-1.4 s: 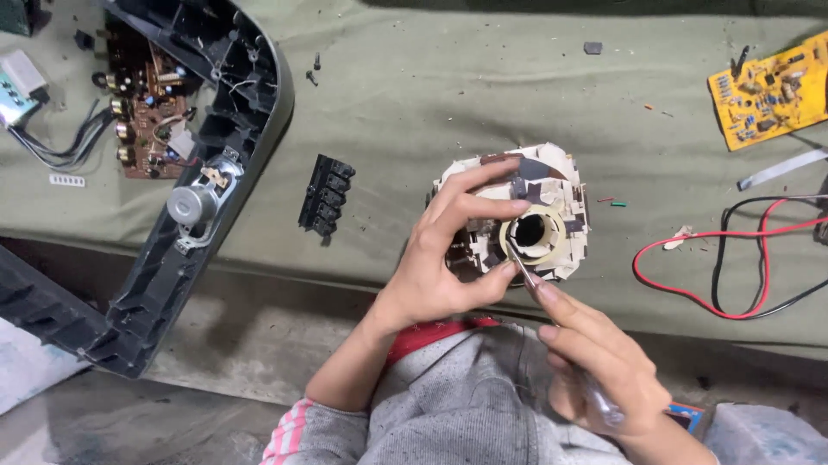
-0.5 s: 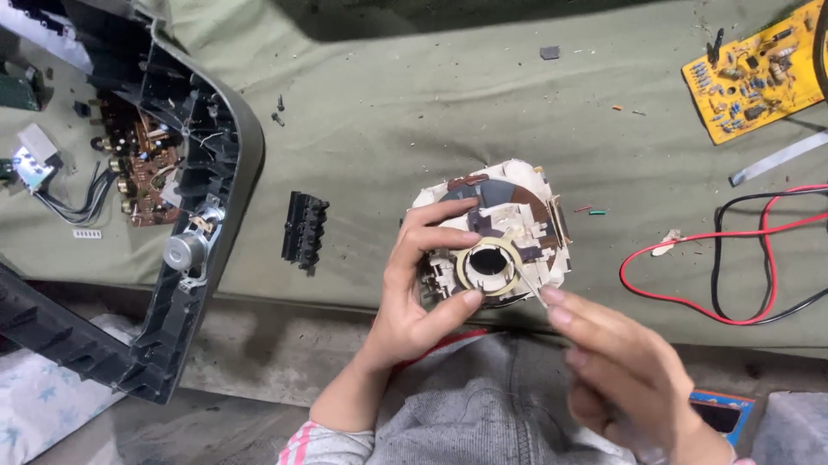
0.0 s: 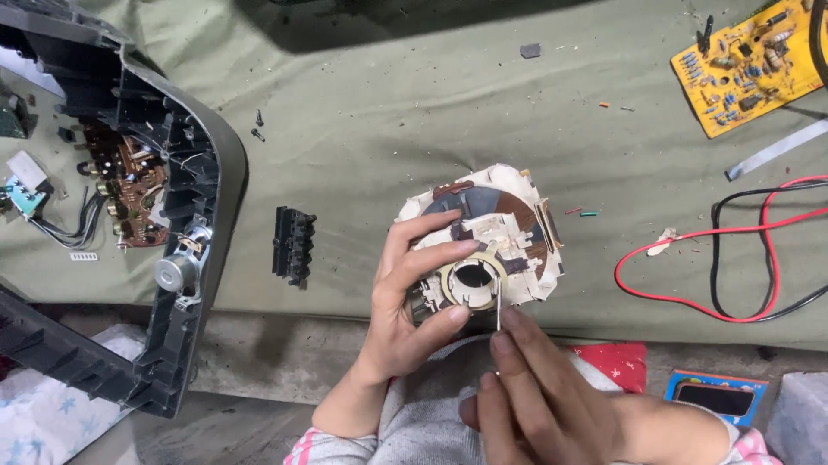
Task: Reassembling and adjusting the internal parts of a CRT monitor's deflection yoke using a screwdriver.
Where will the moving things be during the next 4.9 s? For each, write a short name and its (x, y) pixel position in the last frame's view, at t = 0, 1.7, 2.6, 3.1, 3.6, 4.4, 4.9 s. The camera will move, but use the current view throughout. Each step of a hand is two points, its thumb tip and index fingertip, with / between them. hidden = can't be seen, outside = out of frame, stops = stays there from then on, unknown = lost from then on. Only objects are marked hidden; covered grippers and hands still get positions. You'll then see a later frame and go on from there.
white plastic deflection yoke: (481, 240) (403, 254) (453, 223) (452, 219) (441, 225) (426, 226) (434, 231)
screwdriver with clear purple handle: (502, 349) hidden (533, 246) (535, 249) (539, 262) (525, 258) (535, 269)
cream plastic ring with tabs: (474, 280) (437, 284) (462, 267) (471, 268) (447, 266) (430, 263) (436, 266)
left hand: (464, 307)/(467, 246) (432, 312)/(411, 263) (434, 262)/(440, 237) (440, 250)/(449, 244) (426, 253)/(435, 248) (414, 248)/(431, 236) (427, 254)/(425, 244)
right hand: (470, 419)/(493, 383) (679, 193)/(664, 189) (490, 238)/(491, 245) (496, 235)/(495, 241) (496, 243)/(501, 239) (481, 228)/(491, 242) (499, 236)/(504, 236)

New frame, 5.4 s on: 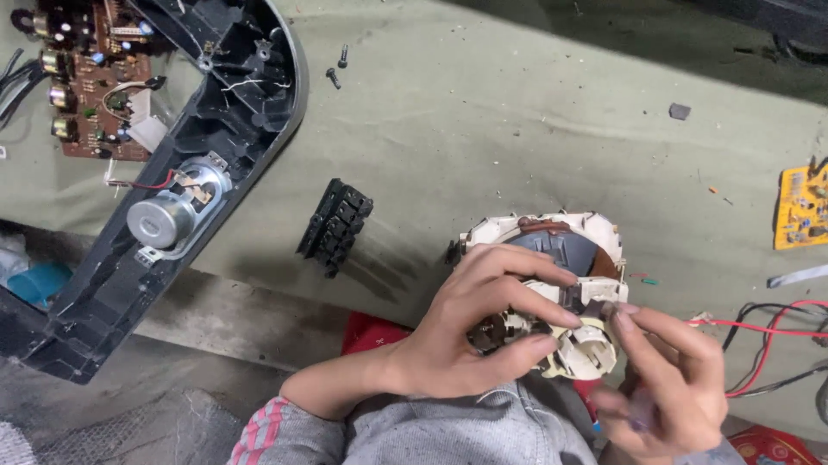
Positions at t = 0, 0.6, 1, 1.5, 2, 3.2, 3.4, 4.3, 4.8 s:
white plastic deflection yoke: (554, 284) (555, 289) (561, 285) (579, 309) (598, 326) (573, 320) (560, 367) (571, 332) (568, 329)
screwdriver with clear purple handle: (639, 411) (616, 390) (621, 369) (623, 372) (761, 418) hidden hidden hidden outside
cream plastic ring with tabs: (582, 344) (586, 350) (589, 345) (599, 358) (597, 354) (579, 364) (588, 366) (587, 358) (586, 358)
left hand: (549, 333)/(567, 321) (556, 374)/(571, 325) (558, 370)/(574, 325) (581, 386)/(599, 321) (611, 380)/(616, 331) (600, 380)/(598, 331) (617, 395)/(592, 335) (602, 380)/(604, 330) (596, 375)/(614, 337)
right hand: (603, 369)/(629, 319) (587, 373)/(628, 322) (596, 364)/(629, 321) (611, 366)/(627, 321) (759, 433)/(715, 358) outside outside/(705, 453) outside/(709, 414) outside

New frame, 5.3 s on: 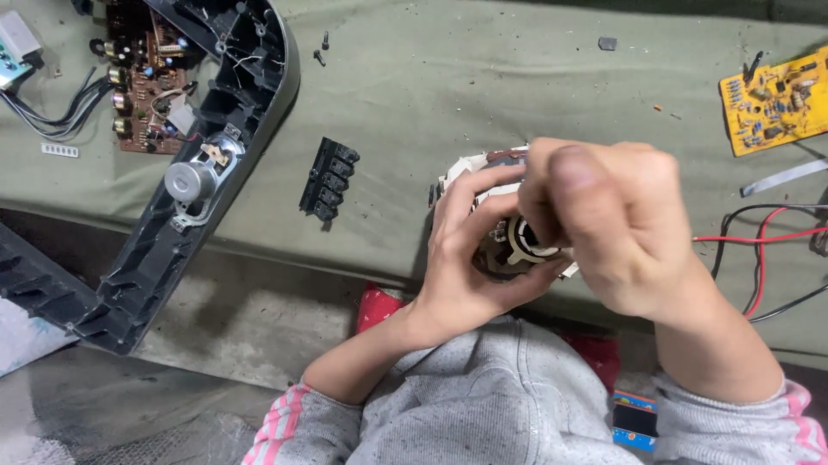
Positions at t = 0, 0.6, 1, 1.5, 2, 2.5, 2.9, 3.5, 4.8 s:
white plastic deflection yoke: (507, 217) (508, 216) (514, 215) (523, 214) (523, 213) (516, 215) (522, 213) (524, 209) (543, 209)
screwdriver with clear purple handle: (636, 273) (634, 264) (632, 258) (646, 349) (610, 333) (583, 161) (672, 294) (649, 339) (642, 278)
left hand: (560, 261)/(538, 203) (558, 265)/(538, 208) (562, 262)/(552, 205) (560, 259)/(559, 205) (562, 262)/(555, 203) (546, 265)/(547, 204) (546, 263)/(555, 205) (557, 265)/(559, 206) (551, 270)/(571, 202)
right hand: (570, 165)/(550, 240) (569, 169)/(553, 244) (664, 221)/(638, 270) (716, 434)/(613, 363) (583, 369)/(588, 377) (612, 71)/(576, 178) (783, 355)/(649, 308) (700, 408)/(625, 355) (572, 256)/(586, 205)

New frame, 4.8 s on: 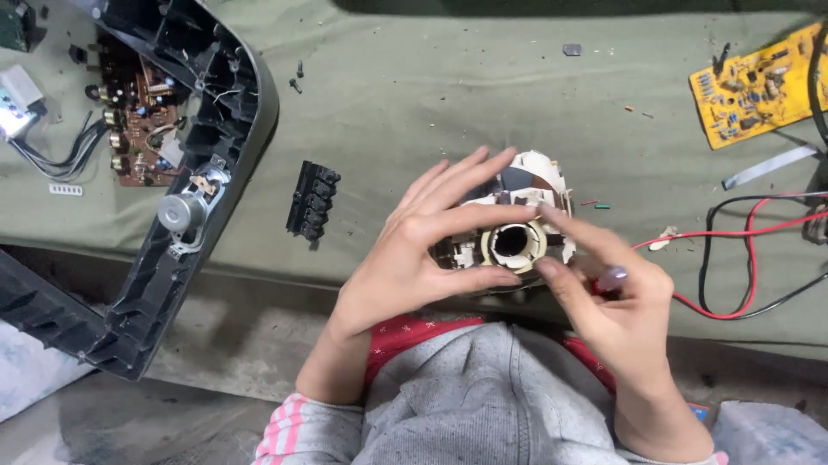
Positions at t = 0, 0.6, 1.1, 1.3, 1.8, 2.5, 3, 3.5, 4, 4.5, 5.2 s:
white plastic deflection yoke: (507, 217) (503, 221) (498, 225) (498, 226) (509, 221) (512, 219) (517, 216) (521, 214) (516, 218) (490, 225) (490, 225)
screwdriver with clear purple handle: (611, 279) (595, 283) (594, 288) (604, 287) (602, 294) (578, 313) (562, 307) (540, 319) (533, 321) (603, 348) (602, 339)
cream plastic ring with tabs: (514, 244) (512, 242) (511, 246) (512, 247) (460, 214) (454, 206) (470, 199) (483, 180) (481, 175) (487, 283) (502, 266)
left hand: (516, 277)/(529, 209) (496, 266)/(495, 195) (529, 284)/(475, 232) (536, 291)/(475, 235) (459, 243)/(434, 185) (455, 236)/(464, 208) (509, 268)/(492, 206) (503, 260)/(507, 202) (476, 229)/(496, 193) (454, 292)/(461, 253) (463, 252)/(468, 243)
right hand: (541, 261)/(552, 210) (537, 268)/(548, 236) (541, 272)/(543, 220) (550, 266)/(555, 216) (549, 261)/(554, 229) (520, 281)/(548, 251) (511, 274)/(537, 232) (513, 270)/(542, 235) (517, 272)/(543, 238) (551, 301)/(578, 252) (546, 283)/(556, 267)

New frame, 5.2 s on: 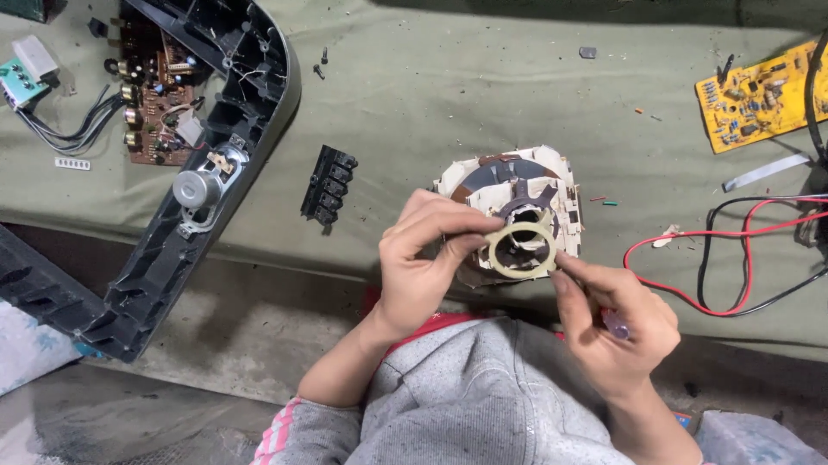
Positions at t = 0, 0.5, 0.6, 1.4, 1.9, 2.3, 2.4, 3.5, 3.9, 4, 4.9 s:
white plastic deflection yoke: (508, 213) (516, 213) (516, 212) (513, 213) (511, 213) (512, 213) (512, 214) (503, 214) (507, 217) (511, 215) (532, 225)
screwdriver with clear purple handle: (615, 324) (609, 302) (613, 298) (612, 270) (609, 288) (615, 288) (613, 286) (587, 273) (599, 276) (610, 269) (615, 280)
cream plastic ring with tabs: (521, 251) (531, 232) (530, 231) (533, 226) (529, 227) (529, 227) (528, 228) (527, 225) (527, 226) (528, 226) (536, 240)
left hand: (487, 233)/(493, 225) (494, 224)/(497, 213) (496, 225)/(498, 213) (498, 232)/(496, 227) (490, 222)/(496, 216) (507, 240)/(500, 207) (507, 240)/(505, 208) (498, 210)/(510, 200) (504, 207)/(515, 188) (502, 213)/(520, 191) (563, 269)/(544, 205)
right hand: (561, 271)/(571, 256) (574, 239)/(580, 228) (573, 239)/(575, 228) (574, 233)/(574, 225) (560, 248)/(569, 237) (561, 249)/(578, 265) (558, 250)/(574, 257) (567, 242)/(560, 208) (562, 238)/(563, 222) (550, 239)/(557, 225) (564, 250)/(558, 244)

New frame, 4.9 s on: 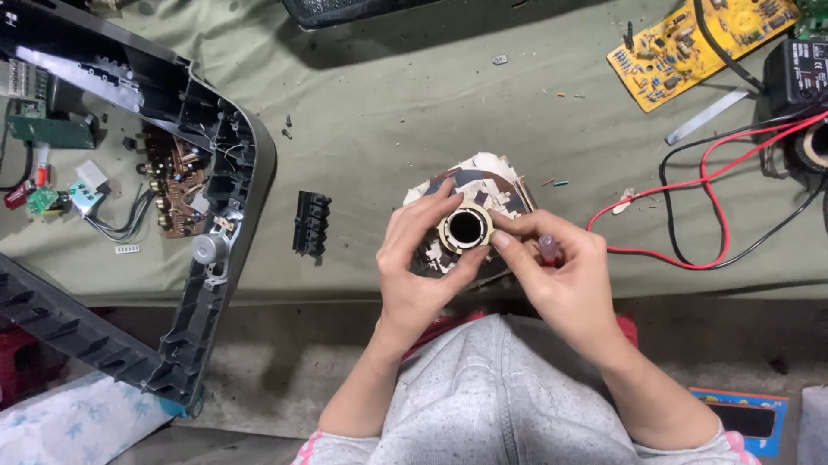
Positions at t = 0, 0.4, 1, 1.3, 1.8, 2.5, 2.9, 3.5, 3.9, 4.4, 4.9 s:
white plastic deflection yoke: (468, 217) (467, 217) (461, 222) (463, 227) (439, 238) (448, 246) (448, 245) (451, 246) (450, 245) (453, 245) (440, 252)
screwdriver with clear purple handle: (549, 249) (535, 251) (530, 285) (519, 308) (540, 248) (544, 256) (538, 264) (533, 271) (503, 300) (491, 301) (524, 258)
left hand: (493, 249)/(457, 196) (481, 252)/(459, 193) (437, 208)/(451, 195) (444, 200)/(453, 191) (498, 280)/(423, 215) (472, 262)/(435, 205) (468, 265)/(445, 197) (444, 270)/(438, 199) (440, 255)/(441, 201) (440, 243)/(445, 199) (474, 276)/(419, 211)
right hand: (497, 232)/(491, 228) (492, 229)/(498, 188) (491, 248)/(514, 242) (502, 248)/(506, 251) (497, 225)/(483, 199) (491, 241)/(482, 216) (486, 253)/(495, 224) (499, 245)/(501, 236) (500, 252)/(490, 248) (496, 256)/(486, 248) (488, 237)/(467, 207)

